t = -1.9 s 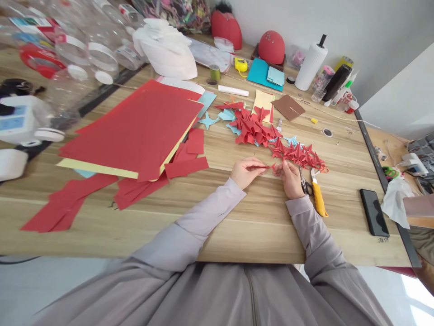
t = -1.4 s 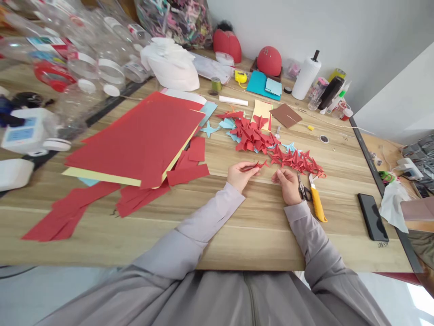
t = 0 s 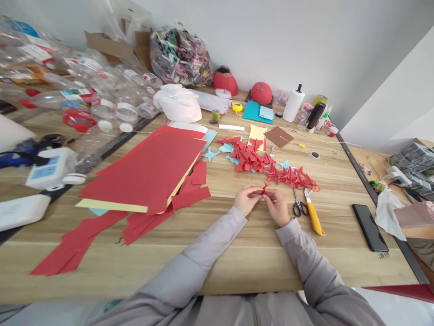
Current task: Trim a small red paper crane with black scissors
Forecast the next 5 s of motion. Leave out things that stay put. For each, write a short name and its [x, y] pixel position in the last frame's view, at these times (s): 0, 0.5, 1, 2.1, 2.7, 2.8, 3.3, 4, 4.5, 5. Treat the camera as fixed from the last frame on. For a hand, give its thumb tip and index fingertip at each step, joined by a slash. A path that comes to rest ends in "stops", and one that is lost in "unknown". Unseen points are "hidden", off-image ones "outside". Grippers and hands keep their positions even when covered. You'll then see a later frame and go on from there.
black-handled scissors: [298, 204] [298, 204] [295, 199] [276, 208] [273, 216] [272, 216] [272, 216] [274, 217] [273, 218] [272, 222]
right hand: [264, 196]/[263, 193] [266, 197]/[263, 196] [298, 207]/[295, 207] [279, 215]/[274, 206] [282, 216]/[269, 222] [280, 216]/[269, 223] [278, 214]/[269, 221] [281, 217]/[270, 223] [280, 220]/[268, 224] [277, 225]/[269, 228]

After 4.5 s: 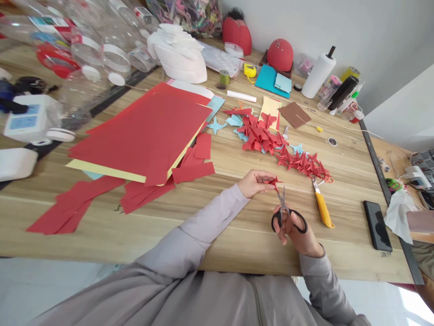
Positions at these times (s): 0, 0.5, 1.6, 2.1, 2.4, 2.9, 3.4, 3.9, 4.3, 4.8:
right hand: [291, 213]/[276, 213] [288, 217]/[277, 217] [285, 222]/[276, 222] [287, 223]/[278, 225] [287, 223]/[278, 225] [286, 224]/[278, 225] [285, 225]/[277, 225] [293, 221]/[282, 217] [284, 218]/[272, 221] [284, 209]/[273, 214]

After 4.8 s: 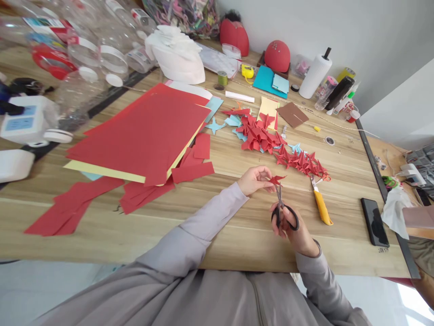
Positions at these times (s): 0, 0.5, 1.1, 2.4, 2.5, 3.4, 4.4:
small red paper crane: [275, 180] [276, 180] [275, 182] [273, 186] [273, 186] [274, 190] [273, 183]
black-handled scissors: [281, 207] [282, 208] [282, 208] [284, 213] [284, 214] [282, 218] [285, 215]
left hand: [276, 186]/[269, 178] [277, 187]/[270, 179] [276, 188]/[277, 181] [275, 195]/[274, 193] [275, 195]/[274, 194] [273, 201]/[271, 200] [272, 192]/[274, 190]
right hand: [283, 206]/[272, 212] [283, 208]/[273, 214] [284, 206]/[273, 213] [282, 215]/[275, 219] [283, 215]/[275, 219] [280, 223]/[272, 224] [284, 219]/[273, 220]

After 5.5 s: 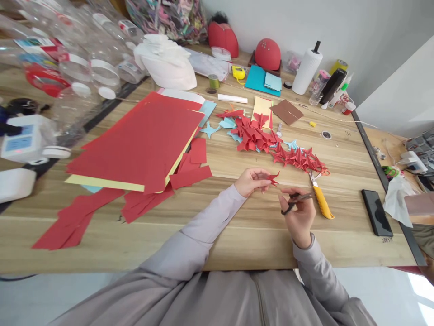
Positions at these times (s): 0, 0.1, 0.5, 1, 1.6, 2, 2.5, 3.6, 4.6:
small red paper crane: [273, 178] [273, 179] [275, 179] [273, 175] [268, 170] [268, 171] stops
black-handled scissors: [295, 200] [286, 197] [288, 188] [290, 187] [275, 204] [272, 201] [273, 201] stops
left hand: [272, 183]/[270, 178] [273, 184]/[272, 178] [273, 184]/[271, 179] [272, 179]/[268, 175] [265, 173]/[267, 171] stops
right hand: [281, 198]/[289, 192] [277, 192]/[282, 186] [276, 186]/[283, 182] [279, 183]/[286, 180] [270, 207]/[263, 212] [266, 202]/[260, 210] [268, 202]/[261, 211] [275, 200]/[261, 211] [275, 200]/[261, 211]

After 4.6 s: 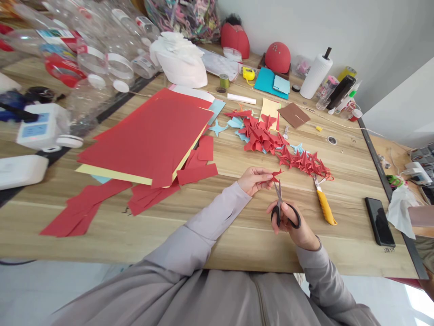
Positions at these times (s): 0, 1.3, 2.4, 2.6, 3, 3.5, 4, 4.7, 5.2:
right hand: [281, 202]/[266, 212] [276, 208]/[274, 215] [278, 207]/[278, 217] stops

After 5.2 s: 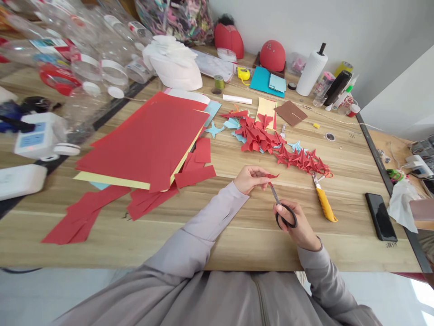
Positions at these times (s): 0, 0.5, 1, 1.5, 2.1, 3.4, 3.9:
small red paper crane: [271, 177] [271, 177] [268, 171] [265, 167] [272, 172] [267, 185] [265, 185]
black-handled scissors: [280, 206] [280, 206] [286, 202] [298, 191] [303, 195] stops
left hand: [272, 181]/[268, 177] [272, 181]/[268, 177] [268, 174]/[267, 170] [266, 168]/[263, 165] [273, 175]/[269, 169] [273, 188]/[270, 187] [272, 187]/[269, 186]
right hand: [275, 205]/[277, 217] [275, 205]/[279, 218] [276, 204]/[285, 199] [304, 195]/[301, 194] [274, 178]/[270, 177] [274, 181]/[275, 183] [273, 182]/[273, 184]

